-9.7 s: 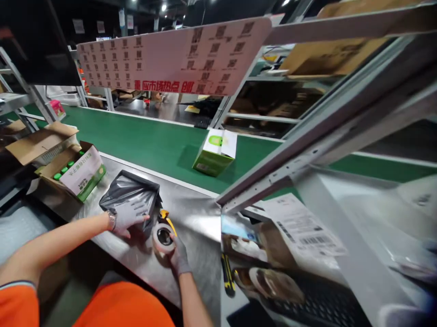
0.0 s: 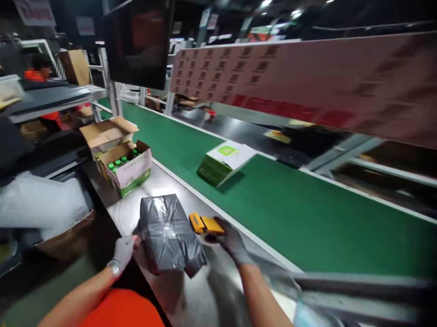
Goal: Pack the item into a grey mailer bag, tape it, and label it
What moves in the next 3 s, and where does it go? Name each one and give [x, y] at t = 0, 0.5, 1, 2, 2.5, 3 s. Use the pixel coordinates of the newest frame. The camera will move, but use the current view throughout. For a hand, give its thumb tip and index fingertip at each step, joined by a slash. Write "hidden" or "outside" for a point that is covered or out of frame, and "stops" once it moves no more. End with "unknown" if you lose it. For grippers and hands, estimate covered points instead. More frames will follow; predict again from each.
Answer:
grey mailer bag package: [169, 233] [166, 239] [155, 246] [207, 221] [198, 229] [188, 234]
yellow tape dispenser with tape roll: [207, 228] [188, 262] [168, 299] [219, 259] [162, 274] [151, 303]
left hand: [138, 233]/[137, 245] [135, 249]/[134, 237] [132, 263]/[127, 219] [194, 206]/[191, 194] [186, 224]/[179, 206] [182, 249]/[177, 241]

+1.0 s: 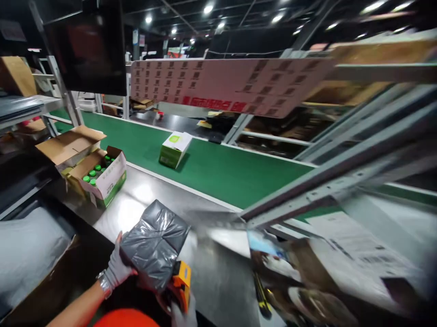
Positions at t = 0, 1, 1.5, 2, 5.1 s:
grey mailer bag package: [155, 243] [208, 204] [207, 216] [186, 225] [190, 230]
yellow tape dispenser with tape roll: [179, 287] [206, 230] [170, 267] [169, 301] [224, 240]
left hand: [140, 271]/[121, 229] [175, 194]/[169, 184] [175, 210]/[164, 197] [180, 234]/[172, 229] [146, 217]/[142, 202]
right hand: [175, 297]/[176, 282] [208, 239]/[204, 227] [176, 275]/[177, 253] [168, 309]/[175, 283] [215, 282]/[212, 271]

